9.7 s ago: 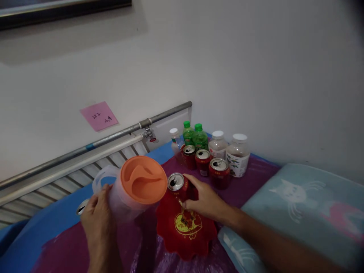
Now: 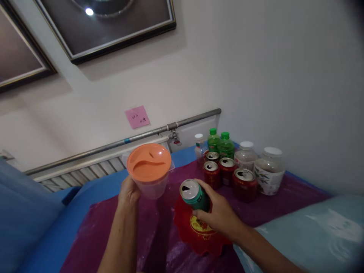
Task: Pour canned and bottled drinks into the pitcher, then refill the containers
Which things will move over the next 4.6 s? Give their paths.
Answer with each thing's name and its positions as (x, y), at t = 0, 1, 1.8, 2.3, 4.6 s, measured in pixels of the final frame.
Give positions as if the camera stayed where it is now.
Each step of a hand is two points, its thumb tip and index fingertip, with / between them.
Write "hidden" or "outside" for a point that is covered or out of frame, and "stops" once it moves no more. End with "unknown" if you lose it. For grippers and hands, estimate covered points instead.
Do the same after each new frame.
clear pitcher with orange lid: (150, 171) (157, 178) (159, 182) (158, 183) hidden
left hand: (142, 166)/(141, 161) (138, 169)/(139, 171) stops
right hand: (197, 209)/(192, 180) (201, 208)/(193, 181) (200, 211)/(191, 185) (198, 213)/(190, 187) (199, 216)/(189, 188)

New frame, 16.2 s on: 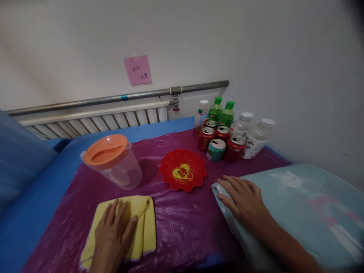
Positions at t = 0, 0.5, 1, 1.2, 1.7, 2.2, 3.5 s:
folded yellow towel: (124, 229) (120, 227) (101, 238) (96, 242) (107, 234) (111, 229) (114, 231)
left hand: (132, 217)/(130, 206) (116, 246)/(116, 238) (110, 239)/(113, 242) (101, 241)/(106, 233) (114, 238)/(118, 235) (144, 247)/(141, 249) (114, 245)/(113, 242)
right hand: (221, 193)/(217, 180) (189, 217)/(180, 201) (126, 246)/(130, 242) (134, 236)/(136, 240) (149, 242)/(145, 244) (152, 228)/(150, 232) (156, 249)/(153, 254)

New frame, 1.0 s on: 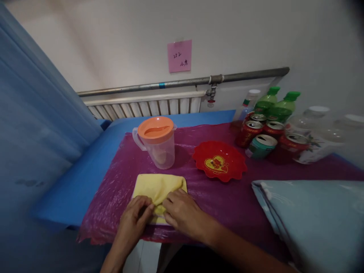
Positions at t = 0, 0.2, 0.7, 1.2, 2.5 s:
left hand: (152, 203)/(152, 207) (145, 203)/(146, 199) (154, 204)/(156, 203) (179, 219)/(175, 220) (152, 210)/(150, 208)
right hand: (164, 213)/(166, 211) (172, 207)/(172, 210) (185, 215)/(182, 217) (188, 205)/(186, 208) (191, 224)/(188, 227)

